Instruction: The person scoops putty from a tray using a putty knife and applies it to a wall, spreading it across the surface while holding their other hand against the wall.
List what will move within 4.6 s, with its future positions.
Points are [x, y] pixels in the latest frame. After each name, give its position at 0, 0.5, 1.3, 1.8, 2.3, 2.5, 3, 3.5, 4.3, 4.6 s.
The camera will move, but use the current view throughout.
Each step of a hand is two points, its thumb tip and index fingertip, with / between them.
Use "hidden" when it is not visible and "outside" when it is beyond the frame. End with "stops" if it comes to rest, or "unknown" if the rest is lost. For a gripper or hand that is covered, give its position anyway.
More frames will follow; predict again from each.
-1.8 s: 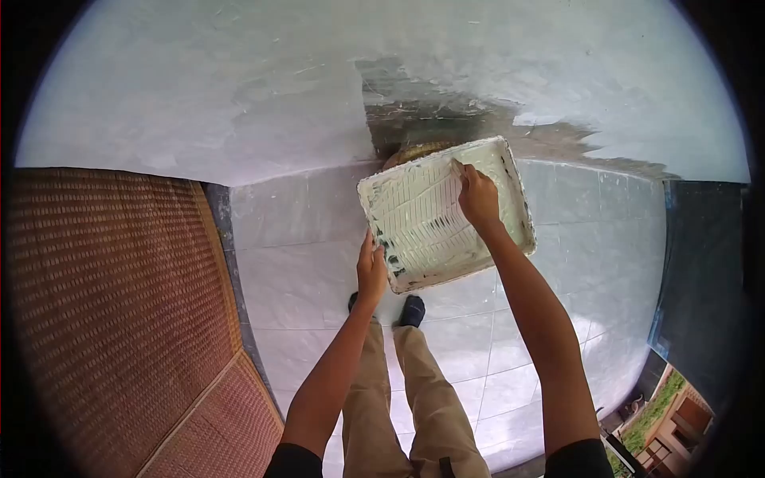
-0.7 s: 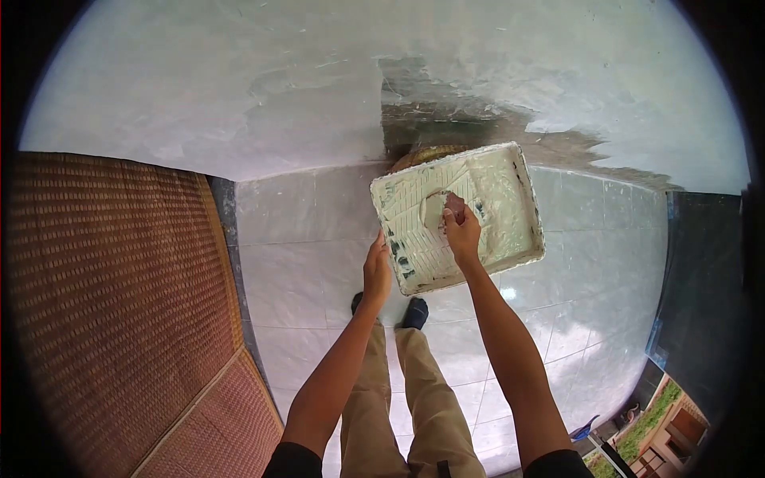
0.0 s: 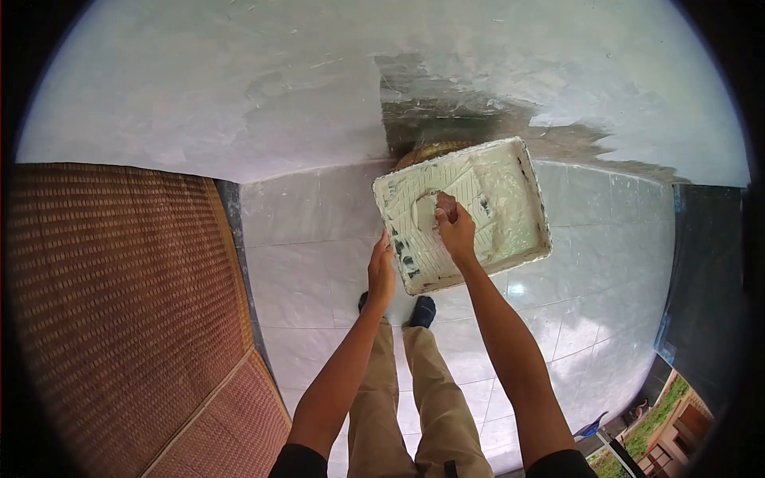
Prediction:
reddish putty knife: [434, 212] [421, 215] [408, 225] [459, 199] hidden hidden hidden hidden hidden hidden
left hand: [386, 248]/[385, 230] [386, 248]/[384, 231] [382, 245]/[384, 230] [369, 204]/[370, 173] unknown
right hand: [438, 211]/[444, 208] [424, 217]/[429, 212] [413, 229]/[413, 220] [472, 201]/[461, 183] unknown

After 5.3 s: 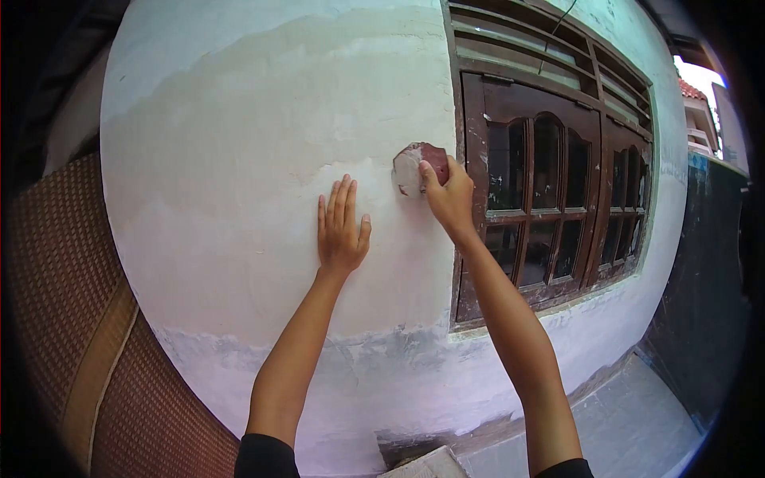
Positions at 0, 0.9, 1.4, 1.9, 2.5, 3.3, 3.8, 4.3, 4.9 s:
reddish putty knife: [420, 168] [445, 172] [437, 172] [436, 162] [461, 161] [463, 168] [473, 172] [461, 171] [458, 179]
right hand: [424, 164]/[433, 161] [455, 165]/[456, 164] [446, 166]/[457, 164] [443, 155]/[454, 157] [469, 154]/[469, 155] [474, 161]/[471, 159] [480, 164]/[478, 163] [469, 164]/[469, 160] [465, 173]/[466, 170]

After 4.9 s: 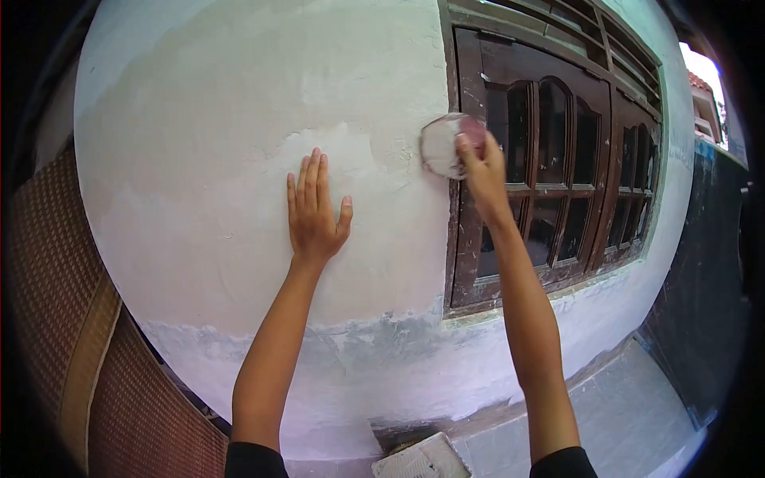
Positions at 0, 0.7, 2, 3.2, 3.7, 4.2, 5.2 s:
reddish putty knife: [452, 146] [420, 133] [483, 140] [478, 268] [440, 416] [440, 465] [413, 455]
right hand: [460, 138]/[461, 135] [436, 122]/[441, 121] [489, 130]/[486, 131] [489, 261]/[486, 251] [445, 412]/[446, 406] [442, 463]/[447, 462] [418, 459]/[414, 454]

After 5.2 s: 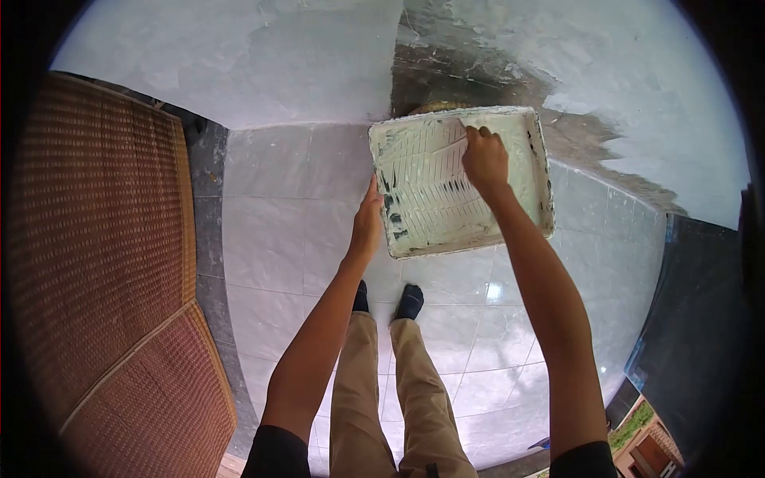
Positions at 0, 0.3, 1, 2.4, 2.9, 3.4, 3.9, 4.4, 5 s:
reddish putty knife: [465, 131] [406, 156] [396, 171] hidden hidden hidden hidden hidden hidden
right hand: [472, 146]/[467, 130] [416, 164]/[412, 152] [402, 169]/[404, 173] unknown

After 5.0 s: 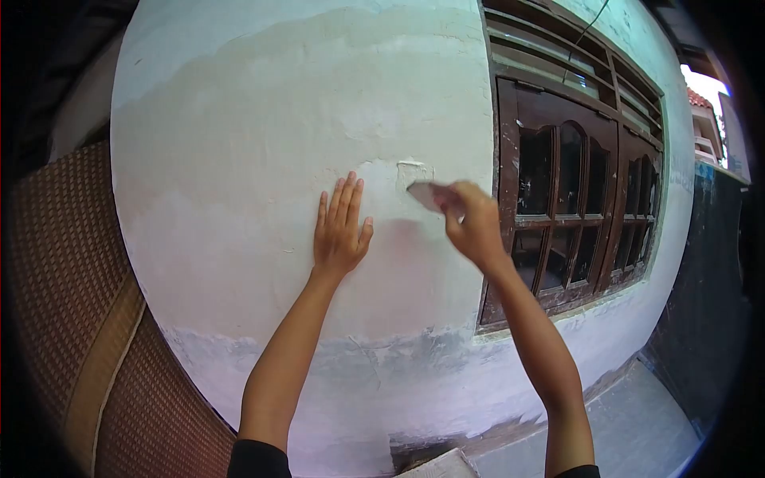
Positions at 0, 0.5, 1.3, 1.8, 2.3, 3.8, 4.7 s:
reddish putty knife: [433, 197] [439, 140] [460, 153] [469, 174] [487, 173] [436, 153] [500, 161]
right hand: [445, 203]/[441, 189] [440, 132]/[447, 127] [464, 147]/[473, 140] [468, 171]/[478, 167] [493, 167]/[495, 168] [438, 147]/[451, 138] [507, 152]/[511, 156]

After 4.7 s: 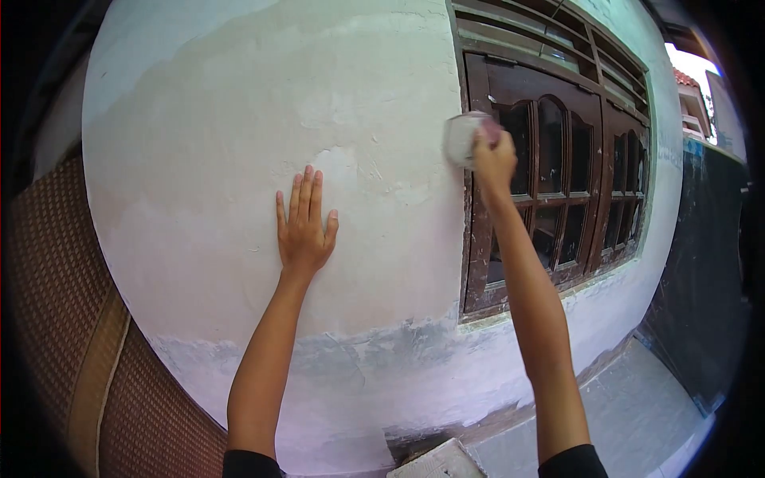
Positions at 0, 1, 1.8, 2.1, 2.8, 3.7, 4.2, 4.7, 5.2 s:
reddish putty knife: [471, 139] [468, 164] [482, 357] [463, 429] [464, 470] [442, 464] outside stops
right hand: [477, 128]/[483, 133] [474, 160]/[478, 159] [491, 352]/[487, 347] [467, 425]/[466, 420] [466, 468]/[469, 465] [446, 469]/[443, 465] outside stops

